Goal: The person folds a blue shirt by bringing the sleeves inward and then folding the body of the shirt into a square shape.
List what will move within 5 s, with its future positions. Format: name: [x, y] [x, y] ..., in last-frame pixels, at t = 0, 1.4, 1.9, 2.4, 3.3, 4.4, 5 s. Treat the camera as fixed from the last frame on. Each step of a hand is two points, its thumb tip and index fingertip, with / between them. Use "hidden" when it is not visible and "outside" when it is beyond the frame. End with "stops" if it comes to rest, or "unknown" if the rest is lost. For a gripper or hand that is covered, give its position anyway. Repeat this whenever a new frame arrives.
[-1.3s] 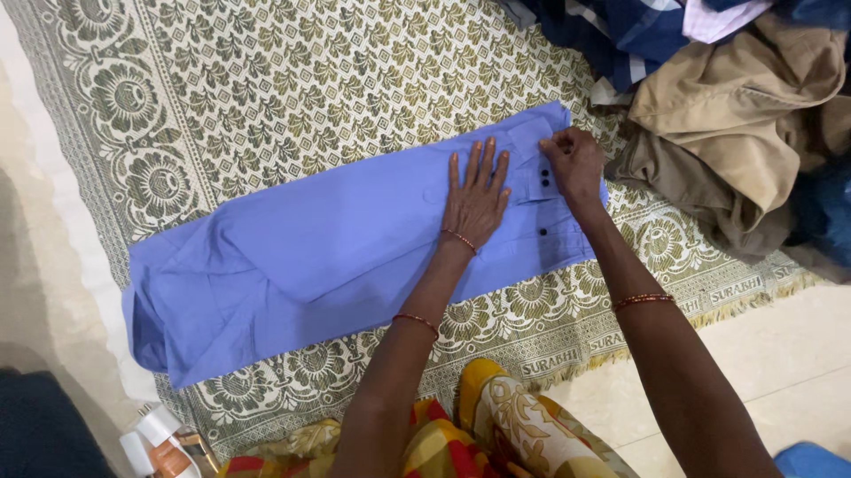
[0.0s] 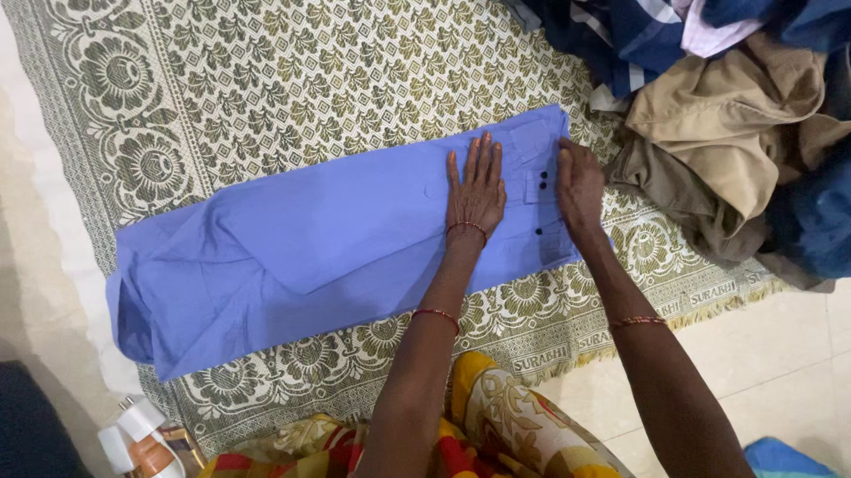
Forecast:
left hand: [501, 182]/[496, 144] [537, 147]/[542, 143] [533, 126]/[534, 121] [511, 169]/[507, 131] [298, 234]/[281, 184] [324, 221]/[296, 184] [334, 261]/[318, 224]
right hand: [559, 153]/[561, 151] [559, 170]/[552, 160] [542, 174]/[552, 167] [516, 176]/[525, 144] [465, 229]/[458, 202] [340, 221]/[348, 186] [353, 269]/[361, 232]

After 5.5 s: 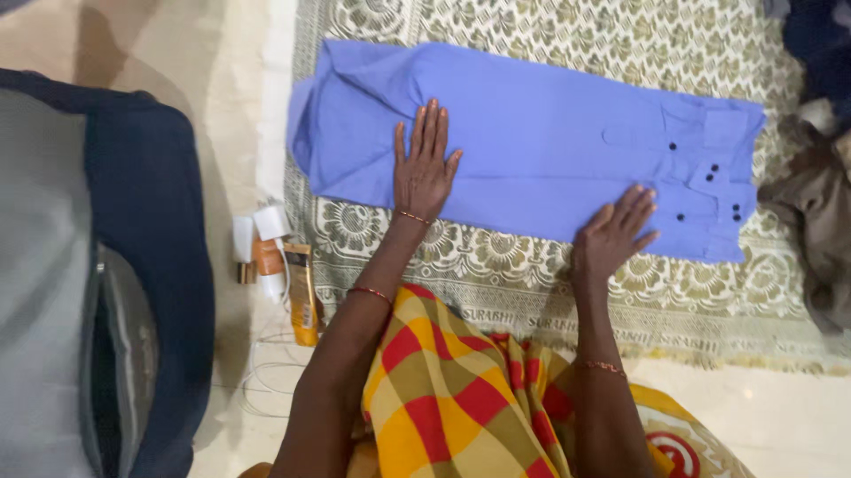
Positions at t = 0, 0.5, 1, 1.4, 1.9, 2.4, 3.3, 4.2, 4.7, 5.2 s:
light blue button-up shirt: [524, 149] [524, 149] [524, 149] [524, 149] [524, 149] [524, 149] [524, 149] [524, 149] [541, 146] [492, 128]
left hand: [458, 149]/[443, 107] [413, 67]/[398, 54] [400, 28]/outside [410, 55]/[386, 1] [499, 111]/[486, 66] [477, 155]/[478, 108] [527, 128]/[517, 87] [596, 184]/[617, 148] [333, 68]/[301, 46] [340, 80]/[320, 53]
right hand: [606, 203]/[637, 186] [469, 115]/[482, 85] [426, 53]/[444, 14] [473, 57]/[495, 24] [506, 108]/[522, 78] [553, 110]/[576, 79] [575, 126]/[595, 97] [666, 119]/[695, 107] [349, 146]/[376, 98] [310, 145]/[341, 103]

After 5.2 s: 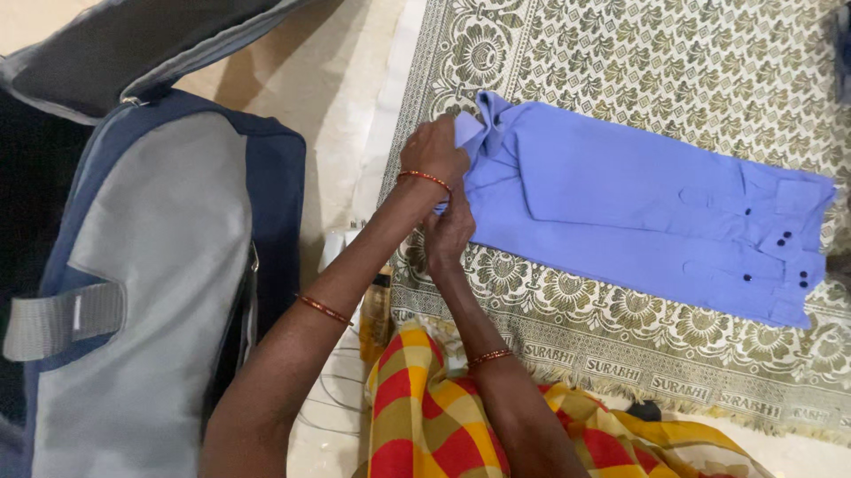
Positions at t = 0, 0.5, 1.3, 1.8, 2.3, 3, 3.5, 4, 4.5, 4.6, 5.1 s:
light blue button-up shirt: [625, 210] [675, 231] [818, 250] [769, 235] [802, 251] [743, 242] [720, 220] [692, 200] [689, 253] [689, 253] [677, 272]
left hand: [465, 153]/[450, 131] [518, 139]/[549, 79] [788, 176]/[805, 172] [805, 217]/[822, 209] [748, 183]/[706, 150] [625, 244]/[601, 231] [677, 160]/[666, 143] [618, 153]/[592, 150] [632, 200]/[607, 182] [664, 175]/[633, 158] [645, 141]/[645, 125]
right hand: [425, 202]/[459, 171] [520, 199]/[520, 192] [789, 285]/[804, 280] [796, 298]/[812, 303] [773, 326]/[760, 324] [757, 237]/[752, 222] [780, 184]/[800, 173] [739, 204]/[763, 199] [729, 233]/[733, 225] [756, 240]/[747, 231] [781, 179]/[790, 187]

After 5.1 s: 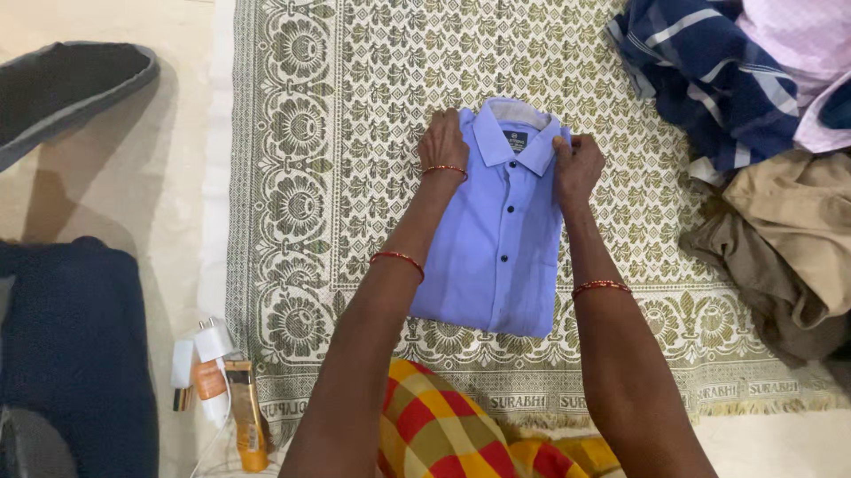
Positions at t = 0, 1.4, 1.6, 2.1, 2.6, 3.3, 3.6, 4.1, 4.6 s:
light blue button-up shirt: [492, 223] [475, 171] [475, 171] [475, 171] [475, 171] [475, 171] [475, 171] [481, 165] [473, 163]
left hand: [455, 132]/[451, 121] [470, 161]/[461, 126] [481, 177]/[468, 164] [485, 234]/[472, 238] [500, 172]/[510, 151] [494, 164]/[500, 143] [494, 159]/[504, 137] [519, 137]/[532, 121] [533, 155]/[532, 157]
right hand: [559, 139]/[570, 144] [505, 162]/[520, 141] [507, 167]/[512, 153] [487, 136]/[498, 118] [477, 215]/[492, 196] [546, 195]/[548, 191] [541, 122]/[547, 120] [541, 121]/[543, 115] [513, 178]/[528, 176]

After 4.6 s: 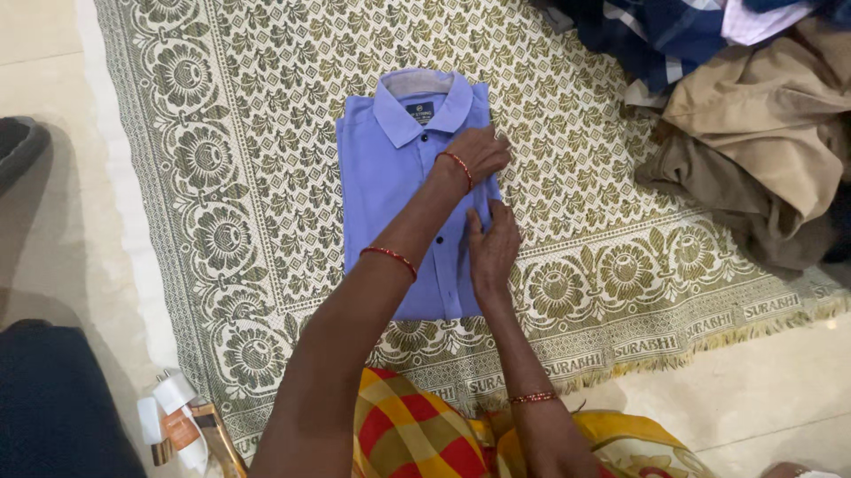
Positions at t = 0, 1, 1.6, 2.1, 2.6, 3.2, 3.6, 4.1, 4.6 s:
light blue button-up shirt: [419, 202] [414, 178] [430, 191] [393, 219] [381, 215] [385, 219] [394, 214] [407, 198] [416, 210]
left hand: [494, 157]/[493, 159] [478, 109]/[477, 112] [476, 197]/[474, 156] [359, 289]/[349, 285] [353, 310]/[344, 306] [351, 282]/[335, 267] [360, 268]/[353, 271] [365, 277]/[360, 279] [390, 172]/[363, 137]
right hand: [471, 208]/[489, 199] [492, 286]/[508, 278] [508, 291]/[513, 288] [366, 145]/[333, 133] [332, 154]/[322, 154] [349, 206]/[339, 204] [337, 208]/[335, 202] [342, 196]/[335, 166] [355, 182]/[359, 143]

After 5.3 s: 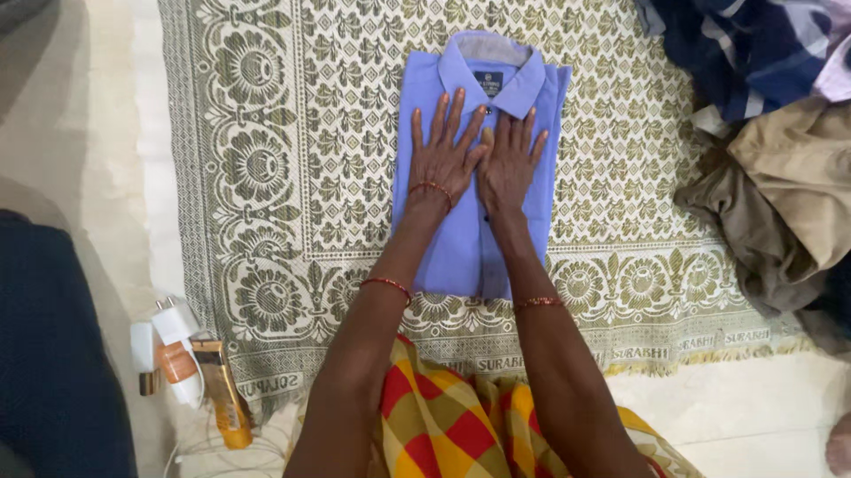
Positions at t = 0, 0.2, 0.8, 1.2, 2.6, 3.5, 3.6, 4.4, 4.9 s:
light blue button-up shirt: [479, 173] [479, 173] [479, 173] [479, 173] [456, 182] [440, 183] stops
left hand: [480, 143]/[481, 103] [470, 141]/[472, 99] [483, 224]/[482, 187] [476, 279]/[461, 257] [350, 195]/[330, 170] [346, 156]/[341, 122] [396, 153]/[381, 115] [413, 175]/[397, 133] [529, 170]/[530, 157]
right hand: [486, 131]/[506, 104] [512, 137]/[535, 111] [500, 217]/[518, 187] [539, 241]/[560, 234] [563, 168]/[568, 150] [544, 182]/[589, 168] [449, 170]/[466, 142] [459, 164]/[485, 134] [559, 222]/[570, 222]

